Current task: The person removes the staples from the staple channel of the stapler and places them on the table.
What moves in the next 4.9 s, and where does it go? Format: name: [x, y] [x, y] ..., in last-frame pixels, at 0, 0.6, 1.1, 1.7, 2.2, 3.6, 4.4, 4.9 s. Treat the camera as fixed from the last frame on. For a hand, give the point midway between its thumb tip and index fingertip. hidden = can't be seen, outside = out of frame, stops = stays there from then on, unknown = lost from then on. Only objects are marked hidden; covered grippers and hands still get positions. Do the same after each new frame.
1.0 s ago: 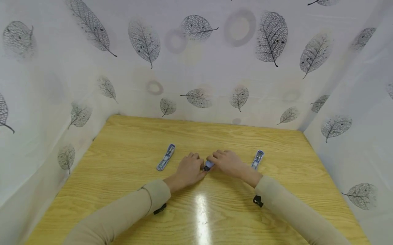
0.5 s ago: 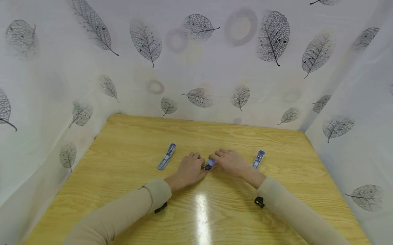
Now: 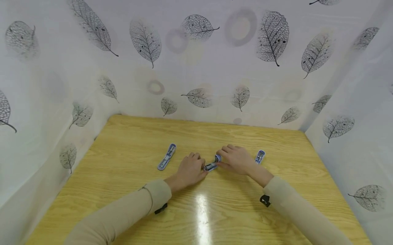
right hand: [217, 160] [223, 159] [226, 160] [223, 157] [219, 154] [211, 167] stops

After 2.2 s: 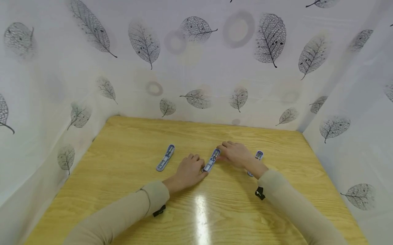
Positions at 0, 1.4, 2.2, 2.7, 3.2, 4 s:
strip of silver staples: hidden hidden [209, 166] [210, 165] [213, 163] [214, 180]
right hand: [217, 154] [209, 168] [209, 168] [210, 168] [214, 165] [217, 178]

